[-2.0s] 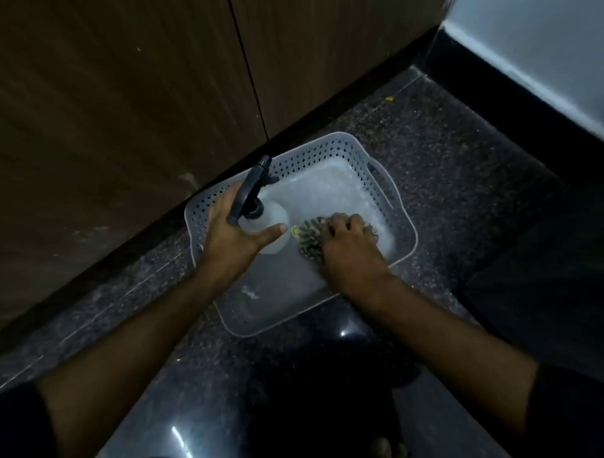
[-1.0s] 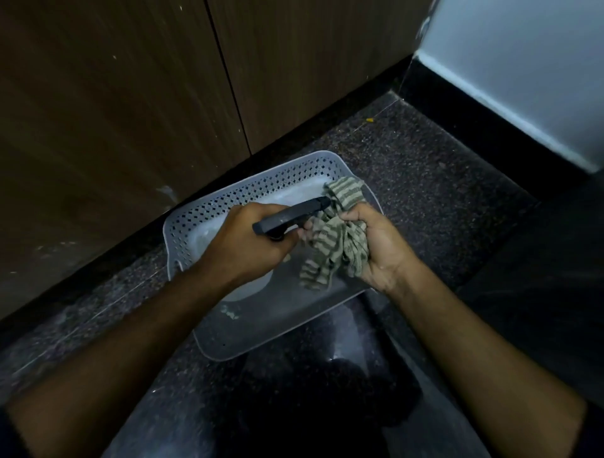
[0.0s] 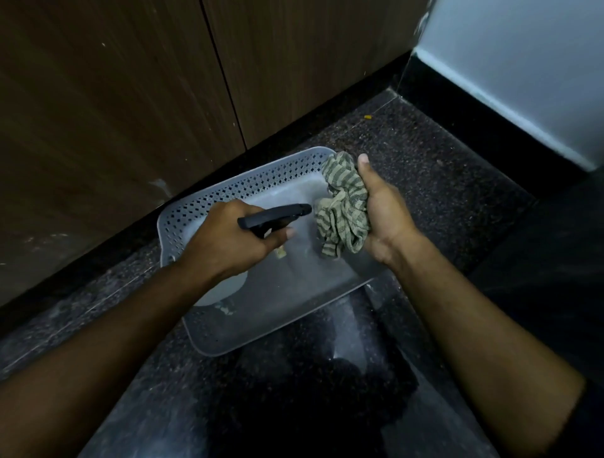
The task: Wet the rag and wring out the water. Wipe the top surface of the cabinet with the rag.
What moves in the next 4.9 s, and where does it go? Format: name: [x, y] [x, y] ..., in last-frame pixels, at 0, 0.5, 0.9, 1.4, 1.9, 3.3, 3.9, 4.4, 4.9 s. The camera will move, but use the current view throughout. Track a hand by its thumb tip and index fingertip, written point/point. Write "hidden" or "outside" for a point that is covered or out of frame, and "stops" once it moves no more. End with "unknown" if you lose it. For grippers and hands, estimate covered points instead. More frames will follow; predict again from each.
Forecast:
white spray bottle with black trigger: [238, 257] [230, 254] [229, 253] [226, 253] [234, 256] [246, 235] stops
green striped rag: [343, 205] [336, 204] [338, 203] [339, 202] [339, 202] [334, 169] hidden hidden hidden
left hand: [291, 227]/[275, 234] [277, 217]/[264, 233] [276, 213]/[260, 233] [271, 219]/[256, 238] [276, 223]/[262, 241] [248, 140]/[277, 125] unknown
right hand: [358, 160]/[331, 176] [353, 159]/[327, 176] [355, 157]/[329, 174] [354, 155]/[330, 172] [356, 156]/[330, 172] [334, 105]/[311, 130] unknown

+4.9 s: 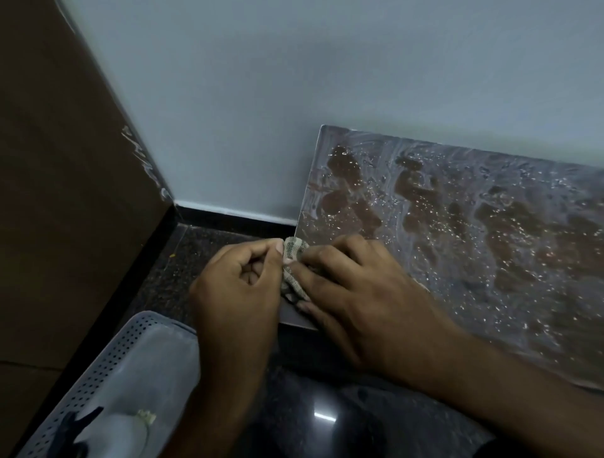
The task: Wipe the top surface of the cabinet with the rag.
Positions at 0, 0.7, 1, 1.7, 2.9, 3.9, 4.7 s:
green striped rag: [298, 271] [315, 251] [314, 248] [305, 249] [308, 214] [318, 224] [299, 228]
left hand: [276, 246]/[278, 239] [289, 233]/[297, 233] [282, 226]/[289, 227] [259, 222]/[279, 215] [286, 229]/[287, 227] [289, 228]/[296, 228] [257, 233]/[266, 223]
right hand: [305, 295]/[295, 259] [309, 277]/[301, 245] [314, 272]/[303, 245] [305, 287]/[296, 248] [308, 229]/[305, 199] [320, 246]/[313, 215] [301, 252]/[288, 219]

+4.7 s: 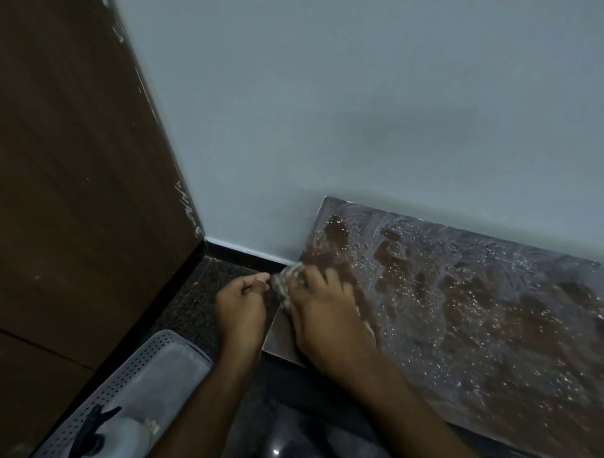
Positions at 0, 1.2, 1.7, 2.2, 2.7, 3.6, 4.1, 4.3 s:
green striped rag: [290, 281] [301, 270] [315, 235] [325, 218] [330, 194] [323, 229] [324, 225] [322, 262]
left hand: [261, 280]/[269, 273] [283, 259]/[287, 253] [299, 230]/[303, 244] [313, 218]/[316, 221] [314, 219]/[312, 219] [306, 235]/[305, 236] [309, 237]/[309, 237] [305, 240]/[306, 239]
right hand: [288, 300]/[283, 273] [307, 280]/[309, 252] [322, 252]/[322, 224] [335, 227]/[329, 206] [334, 200]/[337, 188] [332, 235]/[326, 219] [333, 234]/[331, 216] [330, 272]/[328, 248]

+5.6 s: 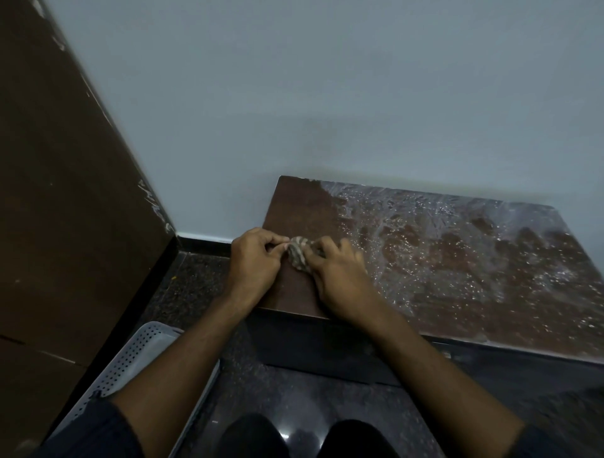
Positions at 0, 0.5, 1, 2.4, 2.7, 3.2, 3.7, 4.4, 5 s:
green striped rag: [301, 254] [298, 275] [311, 259] [338, 216] [311, 210] [317, 177] [305, 205] [303, 275] [344, 266]
left hand: [286, 244]/[287, 239] [291, 242]/[293, 237] [298, 237]/[298, 234] [304, 229]/[308, 229] [293, 214]/[298, 212] [284, 207]/[289, 205] [284, 186]/[292, 201] [299, 220]/[300, 229] [332, 248]/[334, 249]
right hand: [309, 262]/[301, 241] [306, 288]/[296, 267] [320, 266]/[310, 247] [348, 224]/[342, 210] [321, 219]/[310, 202] [329, 181]/[325, 172] [313, 208]/[302, 198] [316, 283]/[299, 268] [352, 272]/[339, 252]

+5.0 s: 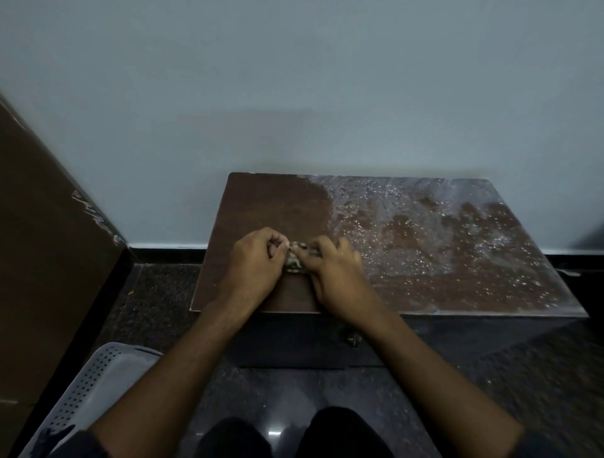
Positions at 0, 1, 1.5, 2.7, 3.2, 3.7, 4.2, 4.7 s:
green striped rag: [299, 258] [316, 218] [312, 223] [318, 176] [335, 177] [335, 195] [325, 257] [344, 255]
left hand: [285, 241]/[288, 242] [301, 215]/[303, 214] [292, 212]/[295, 204] [304, 189]/[307, 184] [310, 191]/[310, 184] [313, 198]/[313, 191] [313, 206]/[315, 202] [327, 229]/[331, 225]
right hand: [307, 263]/[294, 244] [325, 225]/[316, 210] [322, 231]/[311, 217] [329, 182]/[321, 177] [342, 180]/[340, 177] [341, 196]/[337, 193] [340, 262]/[322, 252] [357, 261]/[341, 249]

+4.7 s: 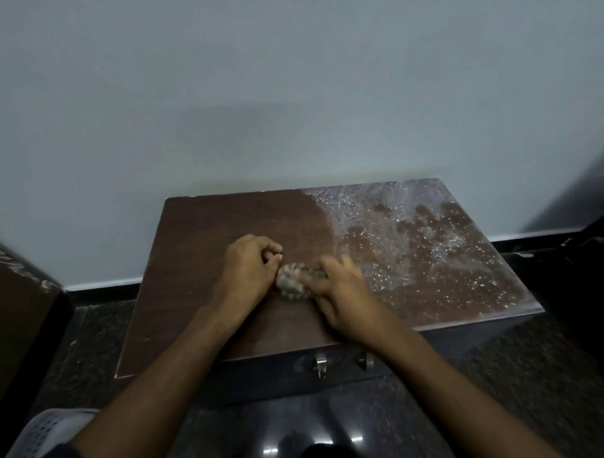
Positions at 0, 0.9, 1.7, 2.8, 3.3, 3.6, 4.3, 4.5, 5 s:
green striped rag: [296, 280] [319, 278] [295, 276] [300, 226] [298, 184] [299, 189] [301, 216] [298, 296] [310, 293]
left hand: [277, 253]/[281, 248] [284, 248]/[289, 244] [274, 244]/[278, 240] [290, 240]/[293, 227] [295, 224]/[291, 209] [294, 225]/[287, 210] [284, 214]/[286, 213] [283, 222]/[284, 227] [291, 250]/[291, 257]
right hand: [310, 286]/[293, 274] [331, 286]/[316, 270] [307, 281]/[292, 267] [310, 234]/[299, 217] [311, 186]/[304, 176] [309, 191]/[300, 181] [309, 219]/[301, 209] [317, 304]/[294, 288] [325, 301]/[303, 284]

